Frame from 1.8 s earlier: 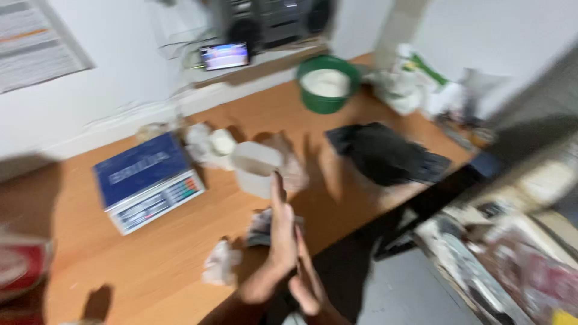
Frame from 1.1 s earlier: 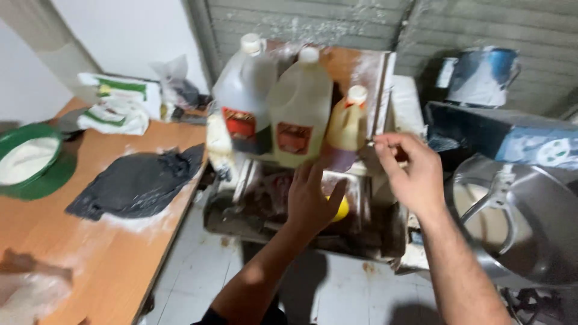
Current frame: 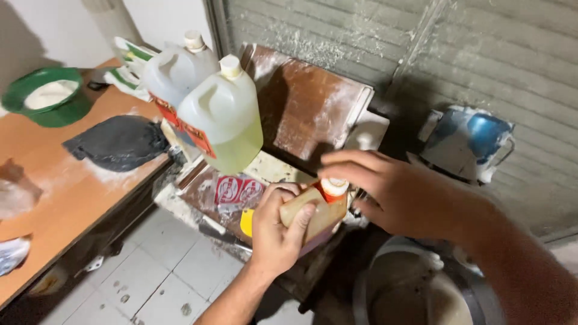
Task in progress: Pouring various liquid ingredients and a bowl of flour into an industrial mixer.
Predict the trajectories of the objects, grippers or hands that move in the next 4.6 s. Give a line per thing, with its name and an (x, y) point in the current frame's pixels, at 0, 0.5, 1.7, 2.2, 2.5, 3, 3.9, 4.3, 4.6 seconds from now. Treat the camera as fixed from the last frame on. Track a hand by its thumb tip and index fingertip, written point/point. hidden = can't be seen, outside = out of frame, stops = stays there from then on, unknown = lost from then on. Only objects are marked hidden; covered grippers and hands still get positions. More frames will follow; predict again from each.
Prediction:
small jug of orange-red liquid: (318, 217) outside outside outside outside outside outside stops
orange-stained white screw cap: (335, 185) (403, 296) outside outside outside outside stops
left hand: (312, 208)/(299, 203) (365, 310)/(343, 304) outside outside outside outside outside outside outside
right hand: (352, 210)/(329, 177) (392, 324)/(362, 257) outside outside outside outside stops

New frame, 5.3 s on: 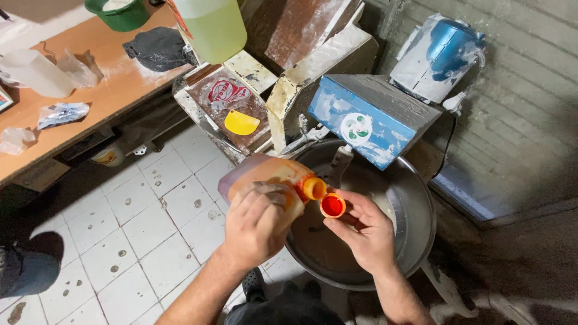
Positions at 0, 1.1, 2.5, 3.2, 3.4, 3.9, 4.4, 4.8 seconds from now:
small jug of orange-red liquid: (267, 181) (265, 212) (283, 221) (281, 224) (280, 224) stops
orange-stained white screw cap: (332, 206) (391, 191) (291, 203) (293, 205) (293, 203) (295, 204) (300, 199) (296, 200)
left hand: (292, 216)/(282, 208) (262, 205)/(244, 212) (283, 221)/(267, 216) (282, 222)/(265, 215) (281, 223)/(265, 216) (280, 223)/(264, 216) stops
right hand: (330, 221)/(339, 192) (389, 205)/(399, 183) (318, 208)/(290, 200) (313, 211)/(287, 195) (317, 210)/(287, 194) (301, 215)/(282, 196) (303, 210)/(311, 188) (297, 213)/(304, 185)

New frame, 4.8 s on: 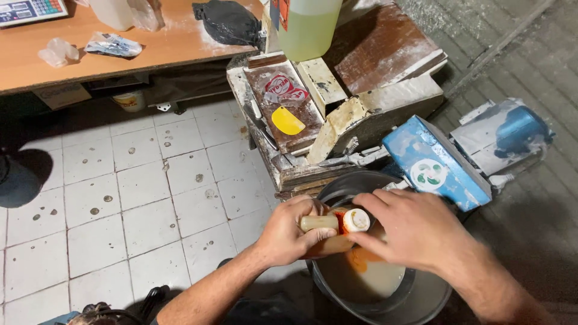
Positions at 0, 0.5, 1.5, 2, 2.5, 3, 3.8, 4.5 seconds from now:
small jug of orange-red liquid: (331, 236) (331, 234) (330, 236) (329, 233) (330, 233) (329, 231) (300, 209) (299, 186)
orange-stained white screw cap: (357, 220) (355, 218) (354, 222) (354, 218) (354, 218) (354, 219) (311, 178) (292, 140)
left hand: (333, 234)/(318, 220) (332, 233)/(316, 220) (333, 234)/(316, 222) (332, 233)/(314, 220) (336, 232)/(321, 219) (333, 228)/(313, 217) (286, 189)/(273, 185) (268, 136)/(271, 135)
right hand: (356, 233)/(368, 209) (354, 229)/(367, 202) (356, 238)/(354, 202) (355, 231)/(357, 205) (355, 233)/(364, 211) (362, 234)/(352, 200) (392, 208)/(390, 175) (368, 265)/(373, 260)

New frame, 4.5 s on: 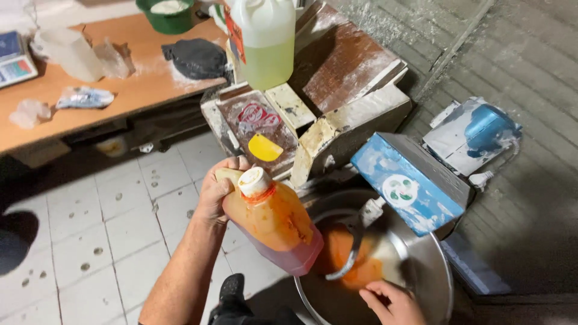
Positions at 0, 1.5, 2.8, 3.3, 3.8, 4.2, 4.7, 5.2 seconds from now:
small jug of orange-red liquid: (274, 224) (292, 81) stops
orange-stained white screw cap: (254, 181) (304, 49) (310, 50) stops
large jug of pale yellow-green liquid: (265, 42) (265, 42) (227, 145) (274, 213) (280, 237) (284, 236) (288, 237) (290, 237)
white screw cap: hidden hidden (242, 101) (303, 192) (321, 226) (327, 230) (336, 231) (340, 232)
left hand: (226, 184)/(233, 179) (286, 59)/(273, 54) (194, 108)/(189, 109) (261, 195)/(259, 186) (270, 221)/(264, 214) (272, 227)/(272, 216) (277, 228)/(278, 215) (282, 229)/(282, 217)
right hand: (363, 292)/(367, 285) (295, 222)/(300, 215) (236, 109)/(252, 89) (301, 208)/(303, 187) (323, 241)/(315, 212) (327, 250)/(320, 217) (330, 260)/(327, 207) (338, 258)/(333, 225)

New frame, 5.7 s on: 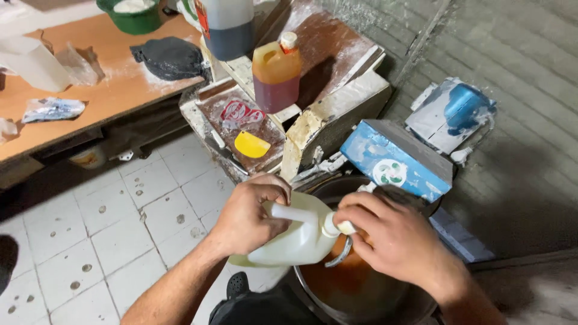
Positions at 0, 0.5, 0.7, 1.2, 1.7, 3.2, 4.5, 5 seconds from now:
large jug of pale yellow-green liquid: (285, 231) (293, 230) (298, 232) (309, 230) (316, 229) (325, 232) stops
white screw cap: (344, 224) (348, 238) (352, 238) (357, 240) (360, 242) (366, 245) stops
left hand: (284, 223)/(282, 209) (285, 227)/(283, 215) (291, 227)/(289, 213) (303, 228)/(304, 211) (317, 228)/(313, 210) (337, 231)/(334, 216) (345, 233)/(343, 218) (347, 232)/(344, 217)
right hand: (348, 238)/(341, 215) (345, 255)/(353, 225) (349, 253)/(357, 222) (353, 256)/(362, 227) (356, 256)/(365, 228) (362, 259)/(371, 231) stops

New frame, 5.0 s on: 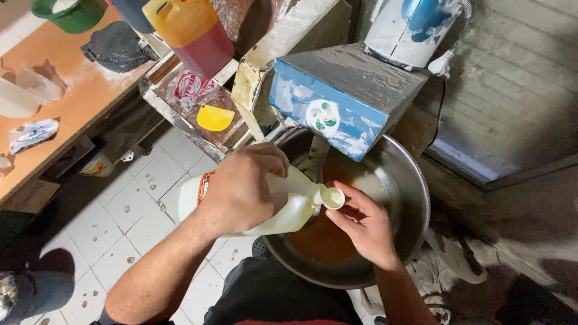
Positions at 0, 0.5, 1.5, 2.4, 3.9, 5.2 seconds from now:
large jug of pale yellow-green liquid: (256, 201) (255, 202) (253, 201) (248, 202) (252, 201) (239, 203)
white screw cap: (333, 198) (332, 197) (348, 192) (337, 193) (331, 195) (337, 191)
left hand: (281, 195)/(277, 179) (279, 196)/(275, 181) (262, 198)/(259, 181) (263, 197)/(262, 180) (278, 196)/(273, 179) (252, 201)/(247, 183)
right hand: (331, 214)/(337, 184) (331, 214)/(336, 183) (345, 209)/(350, 177) (334, 212)/(339, 180) (330, 212)/(334, 181) (334, 207)/(338, 176)

